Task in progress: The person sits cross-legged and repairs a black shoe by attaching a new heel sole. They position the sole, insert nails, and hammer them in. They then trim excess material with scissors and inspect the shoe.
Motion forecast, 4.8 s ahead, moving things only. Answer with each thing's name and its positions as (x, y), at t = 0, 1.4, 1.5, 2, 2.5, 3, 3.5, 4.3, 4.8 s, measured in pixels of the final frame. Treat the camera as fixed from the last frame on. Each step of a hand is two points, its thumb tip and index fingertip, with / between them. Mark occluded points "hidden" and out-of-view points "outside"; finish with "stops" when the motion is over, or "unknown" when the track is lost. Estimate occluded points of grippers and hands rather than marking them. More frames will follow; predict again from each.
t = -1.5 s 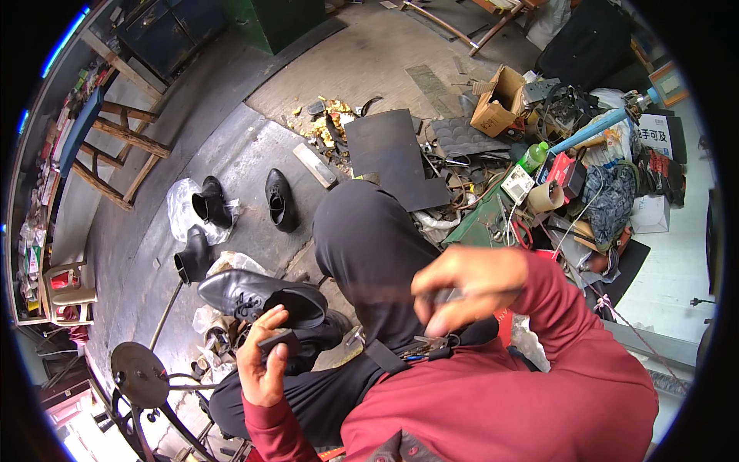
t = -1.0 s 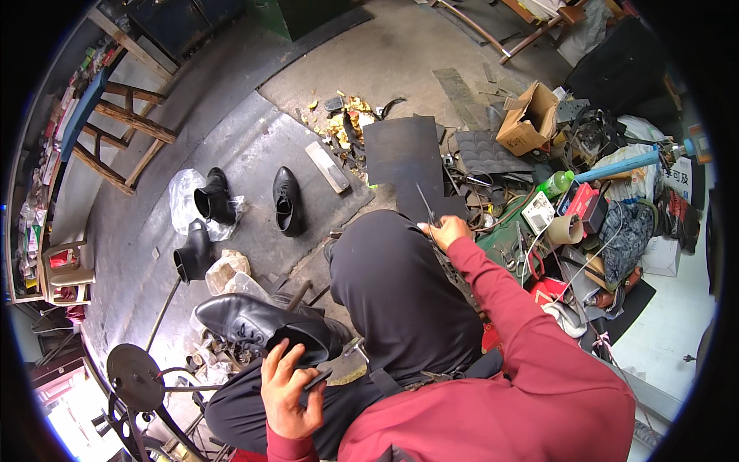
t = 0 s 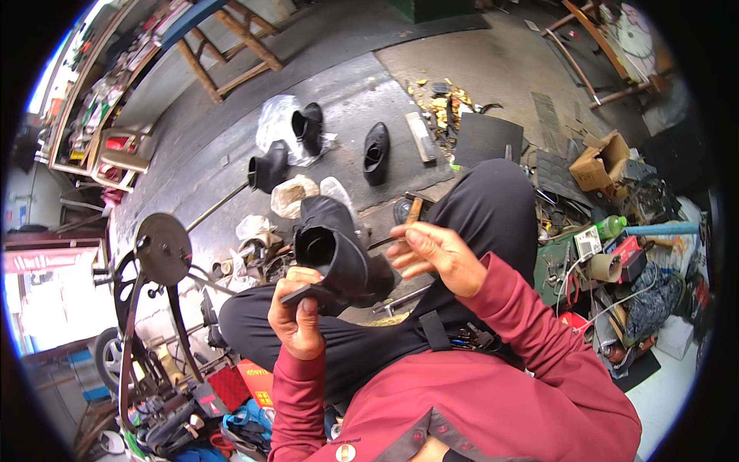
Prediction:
black leather ankle boot: (335, 248) (403, 127) (405, 127) (383, 159) (349, 153) (334, 197) (340, 207) (337, 203) (349, 210)
ribbed black rubber heel piece: (303, 293) (447, 126) (447, 127) (402, 122) (363, 121) (364, 201) (366, 256) stops
left hand: (318, 300)/(315, 291) (284, 273)/(278, 273) (278, 273)/(271, 276) (252, 293)/(244, 286) (308, 276)/(303, 262) (342, 269)/(339, 257) (370, 273)/(352, 242) (372, 271)/(351, 251) (381, 281)/(354, 253)
right hand: (409, 229)/(390, 236) (446, 124)/(437, 112) (446, 124)/(438, 112) (412, 155)/(407, 125) (350, 130)/(358, 121) (361, 226)/(353, 186) (386, 254)/(372, 227) (374, 256)/(366, 233) (375, 257)/(364, 242)

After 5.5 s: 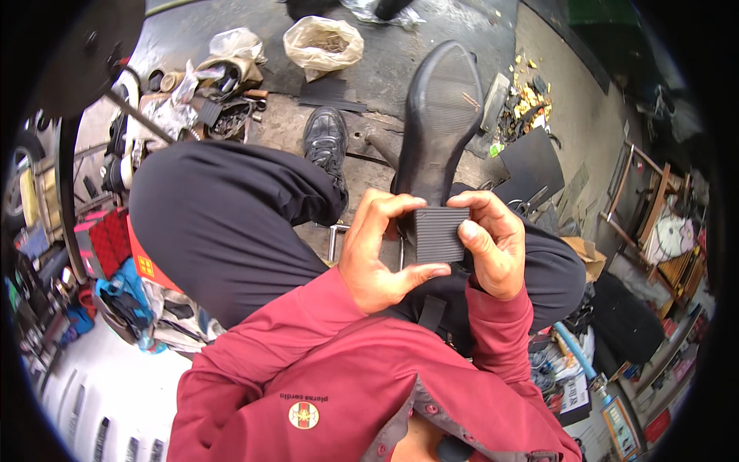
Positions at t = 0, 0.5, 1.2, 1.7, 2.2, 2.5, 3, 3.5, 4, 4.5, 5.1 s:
black leather ankle boot: (439, 127) (436, 135) (433, 142) (436, 142) (437, 147) (436, 141) (443, 127) (434, 124) (430, 135) (428, 152) (436, 144)
ribbed black rubber heel piece: (441, 234) (453, 221) (461, 222) (460, 215) (457, 211) (453, 215) (441, 223) (422, 240) (420, 239) (424, 261) (428, 253)
left hand: (443, 274)/(418, 205) (443, 259)/(421, 257) (446, 255)/(430, 257) (422, 238)/(423, 227) (422, 233)/(425, 222) (426, 237)/(423, 231) (429, 231)/(407, 244) (408, 241)/(388, 254) (324, 45)/(332, 42) (322, 60)/(317, 57) (312, 54)/(314, 50)
right hand: (463, 224)/(452, 200) (474, 209)/(465, 187) (481, 214)/(480, 184) (451, 245)/(461, 215) (450, 240)/(463, 210) (445, 241)/(461, 212) (461, 228)/(460, 190) (437, 228)/(439, 205) (429, 244)/(433, 215) (425, 268)/(431, 230) (432, 258)/(435, 225)

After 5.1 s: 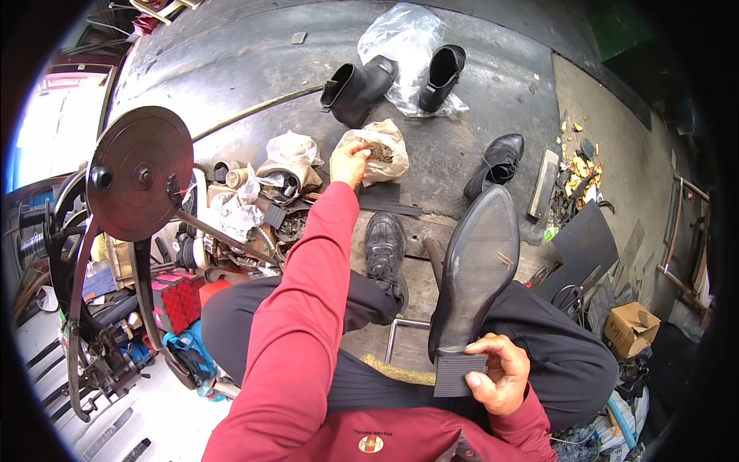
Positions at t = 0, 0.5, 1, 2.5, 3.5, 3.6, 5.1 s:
black leather ankle boot: (476, 271) (476, 273) (477, 273) (479, 280) (478, 276) (478, 276) (465, 296)
ribbed black rubber heel piece: (458, 374) (460, 374) (459, 376) (459, 381) (461, 375) (461, 375) (490, 326)
left hand: (367, 152)/(368, 147) (364, 152)/(371, 145) (361, 146)/(366, 144) (379, 161)/(375, 157) (355, 146)/(356, 145) (355, 146)/(356, 144) (412, 345)/(421, 335)
right hand: (461, 379)/(469, 349) (461, 379)/(466, 349) (461, 381)/(465, 350) (461, 388)/(467, 356) (464, 381)/(469, 351) (464, 381)/(469, 351) (492, 349)/(504, 326)

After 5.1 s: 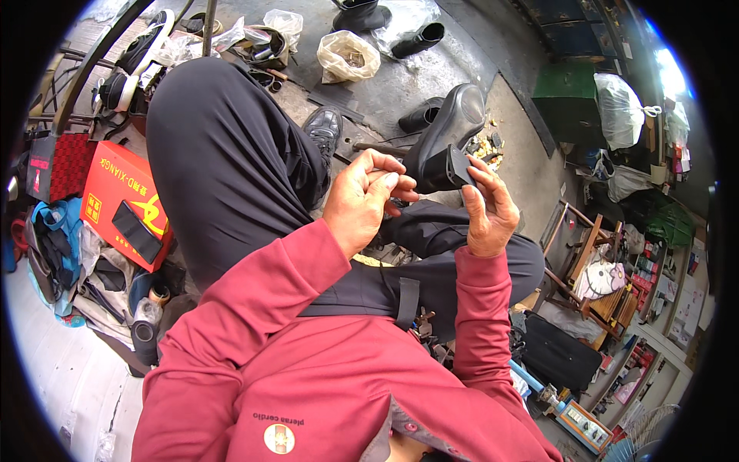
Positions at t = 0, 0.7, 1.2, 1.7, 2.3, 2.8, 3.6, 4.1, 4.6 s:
black leather ankle boot: (446, 136) (457, 125) (464, 123) (458, 123) (459, 121) (449, 121) (464, 120) stops
ribbed black rubber heel piece: (461, 166) (442, 173) (436, 173) (429, 174) (430, 175) (422, 181) (437, 173) (441, 167) (438, 165)
wooden-handled hammer: hidden hidden (452, 176) (452, 176) (452, 176) (387, 188) (502, 223) (509, 220) (494, 211)
small nail: (390, 177) (404, 166) (417, 174) (405, 180) (406, 181) (409, 188) (423, 176) stops
left hand: (392, 173)/(399, 168) (406, 170)/(406, 162) (412, 180)/(419, 166) (400, 185)/(405, 171) (400, 187)/(409, 172) (402, 195)/(419, 180) (418, 183)/(425, 171) (426, 178)/(432, 167) (425, 178)/(429, 167)
right hand: (463, 186)/(471, 169) (434, 198)/(453, 175) (425, 201)/(453, 176) (425, 203)/(452, 177) (435, 203)/(453, 178) (395, 177)/(403, 186) (484, 245)/(512, 203) (487, 251)/(516, 201) (480, 250)/(505, 201)

